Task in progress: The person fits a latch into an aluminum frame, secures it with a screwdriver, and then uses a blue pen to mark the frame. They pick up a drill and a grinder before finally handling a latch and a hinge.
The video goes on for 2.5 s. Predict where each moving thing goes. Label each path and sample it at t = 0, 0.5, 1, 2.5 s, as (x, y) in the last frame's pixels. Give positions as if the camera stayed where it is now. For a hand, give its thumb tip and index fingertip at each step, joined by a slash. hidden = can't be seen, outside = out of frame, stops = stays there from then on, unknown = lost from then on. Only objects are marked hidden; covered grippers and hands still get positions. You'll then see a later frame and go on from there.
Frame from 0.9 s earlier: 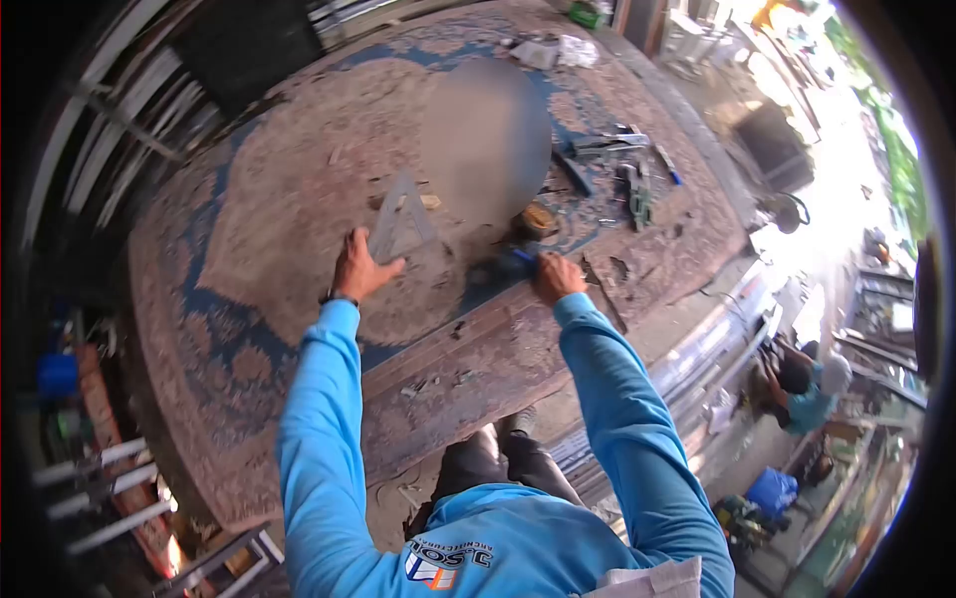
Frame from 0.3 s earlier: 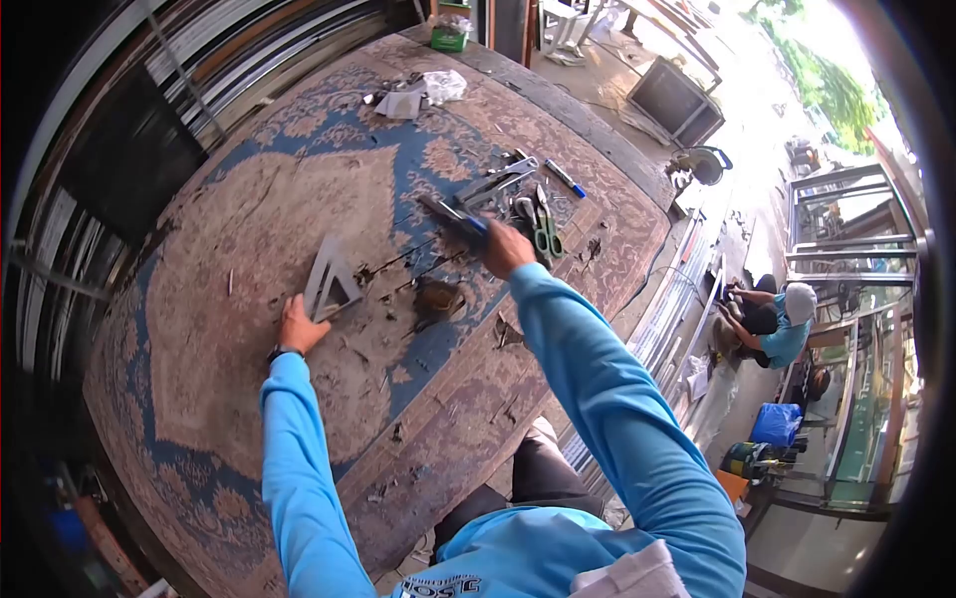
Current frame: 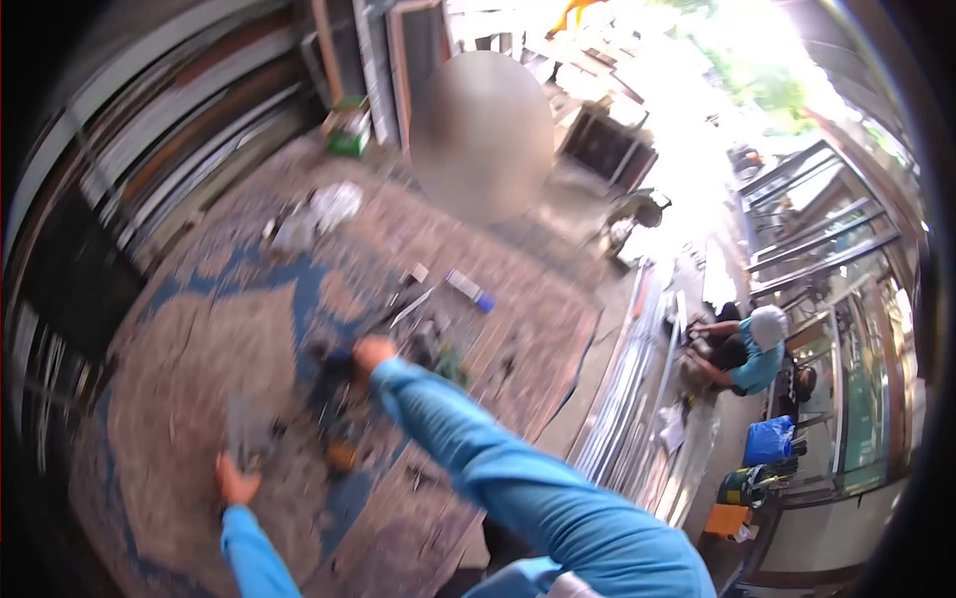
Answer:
gray triangle square: (243, 431) (232, 426) hidden (412, 557)
blue-handled screwdriver: (341, 356) (442, 323) hidden hidden
green-handled tin snips: (441, 356) hidden hidden (508, 473)
blue and silver hand riveter: (397, 308) (397, 308) (392, 305) (429, 538)
left hand: (254, 472)/(230, 452) (254, 460)/(231, 446) (380, 332)/(370, 300) (443, 592)/(427, 581)
right hand: (358, 353)/(360, 352) (440, 340)/(459, 320) (424, 354)/(446, 317) (505, 474)/(502, 460)

